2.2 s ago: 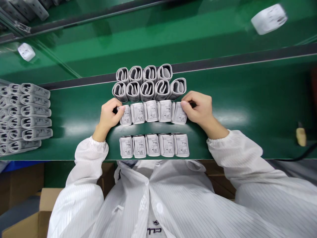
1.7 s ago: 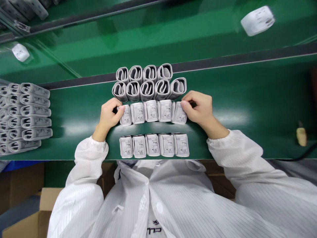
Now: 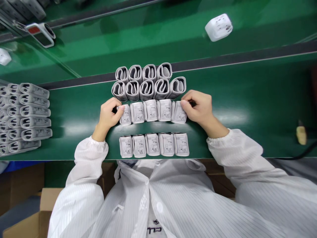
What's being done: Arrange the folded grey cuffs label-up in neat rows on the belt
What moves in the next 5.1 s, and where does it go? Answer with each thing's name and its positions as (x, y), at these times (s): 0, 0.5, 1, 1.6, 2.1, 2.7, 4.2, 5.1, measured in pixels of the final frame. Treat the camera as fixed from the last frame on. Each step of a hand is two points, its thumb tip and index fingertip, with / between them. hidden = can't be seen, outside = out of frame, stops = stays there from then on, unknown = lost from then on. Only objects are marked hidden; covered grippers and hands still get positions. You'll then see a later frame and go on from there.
folded grey cuff: (125, 115) (125, 115) (122, 114) (124, 110) (123, 110) (123, 111) (126, 119) (100, 106)
folded grey cuff: (137, 112) (137, 112) (137, 112) (137, 112) (136, 113) (136, 112) (142, 121) (121, 129)
folded grey cuff: (151, 110) (151, 110) (151, 110) (151, 110) (151, 110) (151, 110) (153, 119) (132, 124)
folded grey cuff: (179, 112) (179, 113) (180, 114) (178, 115) (178, 114) (178, 114) hidden (161, 111)
left hand: (125, 106)/(120, 110) (125, 106)/(119, 111) (123, 105)/(116, 110) (138, 115)/(130, 102) (136, 113)/(131, 103) (132, 107)/(130, 104) (133, 124)/(131, 109) (131, 135)/(127, 119)
right hand: (178, 101)/(184, 106) (179, 101)/(184, 106) (182, 102)/(187, 108) (178, 107)/(183, 110) (180, 103)/(186, 108) (178, 101)/(184, 107) (148, 125)/(143, 113) (127, 130)/(128, 122)

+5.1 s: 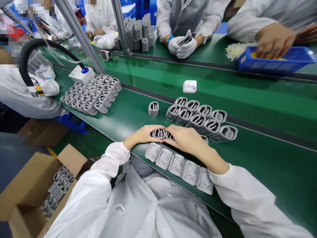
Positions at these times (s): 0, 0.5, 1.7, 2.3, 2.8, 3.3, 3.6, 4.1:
folded grey cuff: (154, 109) (154, 109) (159, 116) (171, 127) stops
folded grey cuff: (158, 134) (96, 117) (100, 109) stops
folded grey cuff: (170, 135) (193, 142) (178, 129) (180, 133) (180, 132) stops
folded grey cuff: (204, 139) (237, 149) (204, 144) stops
left hand: (162, 144)/(165, 129) (102, 118)/(91, 113) (161, 122)/(160, 110) (174, 125)/(173, 122) (172, 118)/(173, 120) stops
right hand: (163, 137)/(166, 133) (187, 142)/(186, 135) (199, 147)/(205, 136) (209, 143)/(207, 139) (217, 142)/(208, 141) (219, 142)/(211, 143) stops

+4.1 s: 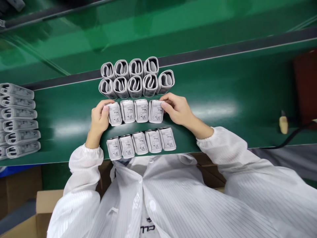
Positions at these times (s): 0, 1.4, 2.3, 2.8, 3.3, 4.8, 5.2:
folded grey cuff: (156, 112) (156, 111) (156, 104) stops
folded grey cuff: (114, 149) (114, 149) (114, 149) (119, 132) (117, 129) (115, 133) (116, 132)
folded grey cuff: (127, 146) (127, 146) (127, 146) (132, 132) (131, 126) (128, 130) (128, 130)
folded grey cuff: (140, 143) (140, 143) (140, 143) (146, 131) (144, 123) (141, 126) (141, 126)
folded grey cuff: (154, 141) (154, 141) (154, 141) (159, 132) (158, 123) (155, 125) (155, 125)
folded grey cuff: (167, 139) (167, 139) (167, 139) (173, 132) (172, 123) stops
left hand: (106, 105)/(114, 104) (108, 105)/(114, 103) (97, 144)/(98, 123) (122, 141)/(115, 124) (122, 137)/(113, 119) (122, 142)/(113, 122) (122, 146)/(113, 121)
right hand: (160, 103)/(160, 105) (162, 100)/(160, 105) (179, 114)/(173, 105) unknown

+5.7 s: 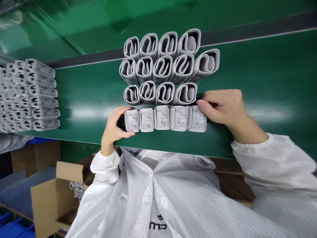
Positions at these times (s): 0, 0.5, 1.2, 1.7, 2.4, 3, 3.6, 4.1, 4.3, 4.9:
left hand: (136, 136)/(130, 108) (136, 136)/(130, 109) (136, 136)/(129, 109) (137, 139)/(131, 108) (131, 140)/(123, 110) (131, 138)/(122, 109) (132, 133)/(123, 107) (134, 131)/(124, 106) stops

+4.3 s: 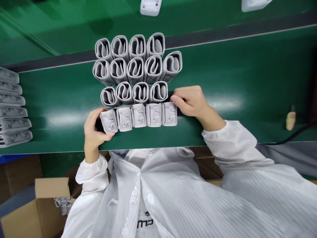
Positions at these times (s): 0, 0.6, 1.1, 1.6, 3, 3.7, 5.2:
left hand: (116, 133)/(103, 110) (116, 132)/(102, 109) (116, 131)/(101, 108) (116, 129)/(101, 107) (115, 128)/(100, 106) stops

